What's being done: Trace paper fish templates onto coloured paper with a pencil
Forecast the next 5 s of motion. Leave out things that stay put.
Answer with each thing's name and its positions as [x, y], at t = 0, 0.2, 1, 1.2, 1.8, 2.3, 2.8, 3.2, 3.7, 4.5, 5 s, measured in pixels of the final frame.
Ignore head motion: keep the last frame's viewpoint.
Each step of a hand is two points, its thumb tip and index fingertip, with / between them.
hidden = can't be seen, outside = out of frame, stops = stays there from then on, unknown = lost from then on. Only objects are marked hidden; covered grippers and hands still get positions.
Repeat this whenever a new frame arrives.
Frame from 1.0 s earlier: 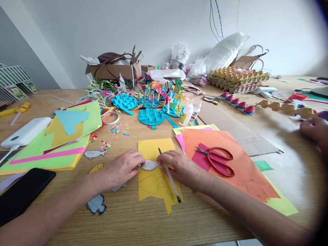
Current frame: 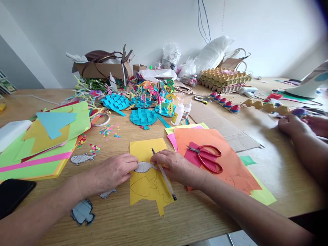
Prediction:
clear pen with black ends: [164, 174] [164, 174] [181, 162] [181, 164] [184, 176] [170, 173] [165, 171] [166, 169] [160, 168] [180, 162] [178, 166]
left hand: [129, 171]/[134, 176] [129, 170]/[141, 173] [130, 169]/[144, 173] [130, 170]/[142, 174] [132, 170]/[145, 172] [131, 170]/[144, 172] [130, 170]/[144, 172] [132, 171]/[144, 171] [135, 163]/[143, 171] [139, 166]/[148, 171] [139, 167]/[149, 172]
right hand: [158, 165]/[150, 165] [158, 164]/[150, 164] [167, 151]/[166, 149] [169, 152]/[168, 150] [168, 164]/[164, 167] [164, 166]/[160, 166] [159, 165]/[154, 164] [158, 164]/[154, 161] [156, 163]/[150, 164] [161, 158]/[157, 165] [163, 163]/[159, 164]

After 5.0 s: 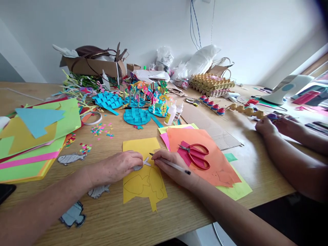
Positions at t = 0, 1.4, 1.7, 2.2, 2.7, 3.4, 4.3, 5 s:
clear pen with black ends: [170, 163] [163, 167] [162, 167] [171, 162] [166, 160] [164, 161] [166, 162] [170, 164]
right hand: [156, 161]/[153, 162] [153, 163]/[148, 160] [152, 164]/[148, 159] [156, 157]/[154, 156] [153, 165]/[151, 165] [154, 165]/[150, 167] [155, 166]/[152, 167] [158, 168]/[156, 169]

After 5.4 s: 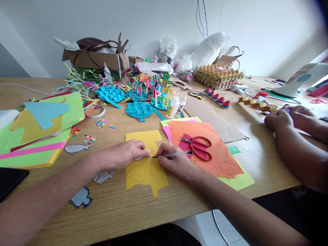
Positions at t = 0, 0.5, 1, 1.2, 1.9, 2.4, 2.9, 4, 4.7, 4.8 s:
clear pen with black ends: [172, 154] [173, 154] [172, 153] [169, 152] [166, 149] [167, 148] [167, 146] [165, 146] [162, 148] [162, 147]
left hand: [144, 155]/[146, 160] [145, 154]/[144, 160] [143, 154]/[144, 160] [144, 154]/[146, 160] [139, 154]/[148, 158] [139, 154]/[148, 158] [140, 153]/[147, 159] [140, 154]/[148, 158] [136, 155]/[146, 161] [136, 156]/[146, 160]
right hand: [161, 159]/[158, 159] [162, 158]/[159, 159] [161, 157]/[158, 157] [158, 155]/[155, 156] [156, 154]/[154, 153] [158, 152]/[155, 151] [158, 151]/[156, 149] [156, 151]/[154, 150] [152, 153]/[150, 153] [153, 152]/[150, 153]

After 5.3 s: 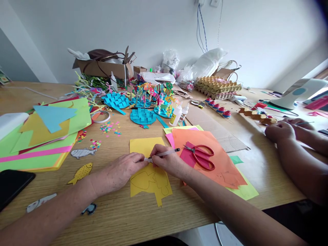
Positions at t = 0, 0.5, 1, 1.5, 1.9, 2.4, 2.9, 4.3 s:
clear pen with black ends: [163, 154] [159, 151] [158, 150] [156, 150] [154, 150] [152, 150] [150, 151] [148, 152]
slim white paper fish template: [145, 161] [145, 162] [144, 162] [142, 162] [141, 162] [139, 162] [138, 161] [135, 163]
left hand: [138, 165]/[149, 167] [133, 167]/[147, 167] [137, 169]/[145, 169] [136, 168]/[147, 168] [135, 169]/[149, 167] [134, 169]/[146, 169] [133, 169]/[143, 168] [134, 171]/[142, 167]
right hand: [154, 158]/[153, 159] [150, 157]/[148, 157] [150, 157]/[148, 156] [148, 156]/[146, 156] [145, 157]/[143, 156] [145, 157]/[143, 156] [142, 159]/[138, 158] [139, 161]/[135, 161]

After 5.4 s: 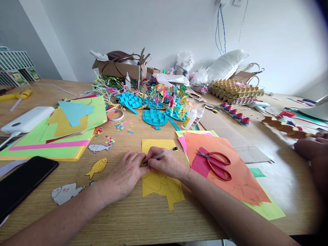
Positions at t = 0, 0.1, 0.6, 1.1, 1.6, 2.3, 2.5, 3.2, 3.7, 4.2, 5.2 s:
clear pen with black ends: [161, 155] [161, 155] [162, 155] [172, 158] [190, 159] [168, 169] [167, 168] [167, 168] [172, 169] [174, 170] [205, 180]
slim white paper fish template: [146, 164] [146, 164] [146, 163] [151, 162] [157, 163] [147, 163] [147, 163] [146, 163] [149, 164] [149, 164] [157, 164]
left hand: [144, 170]/[151, 171] [145, 171]/[152, 171] [143, 171]/[153, 170] [143, 168]/[156, 168] [154, 163]/[152, 167] [147, 161]/[147, 171] [148, 161]/[147, 171] [148, 161]/[147, 170] [149, 160]/[152, 171] [149, 160]/[154, 170] [149, 162]/[154, 169]
right hand: [151, 163]/[148, 162] [151, 163]/[148, 162] [152, 164]/[150, 164] [160, 157]/[158, 157] [171, 157]/[170, 157] [153, 169]/[149, 169] [152, 168]/[148, 169] [153, 169]/[148, 169] [158, 171]/[154, 171] [161, 172]/[156, 172] [182, 165]/[179, 168]

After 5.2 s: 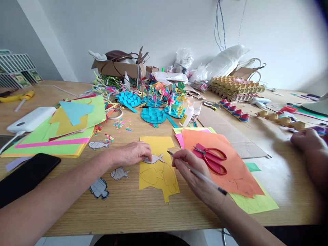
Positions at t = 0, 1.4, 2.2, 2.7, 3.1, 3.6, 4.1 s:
clear pen with black ends: [197, 173] [193, 180] [207, 178] [209, 189] [204, 187] [200, 186] [206, 185]
slim white paper fish template: [153, 159] [109, 152] [70, 183] [70, 183] [70, 183] [70, 182] hidden
left hand: [146, 158]/[151, 165] [103, 154]/[106, 153] [100, 195]/[112, 183] unknown
right hand: [176, 160]/[173, 162] [177, 165]/[172, 165] [188, 160]/[183, 159] [185, 169]/[180, 171] [178, 171]/[175, 173] [177, 172]/[173, 173] [183, 168]/[179, 171]

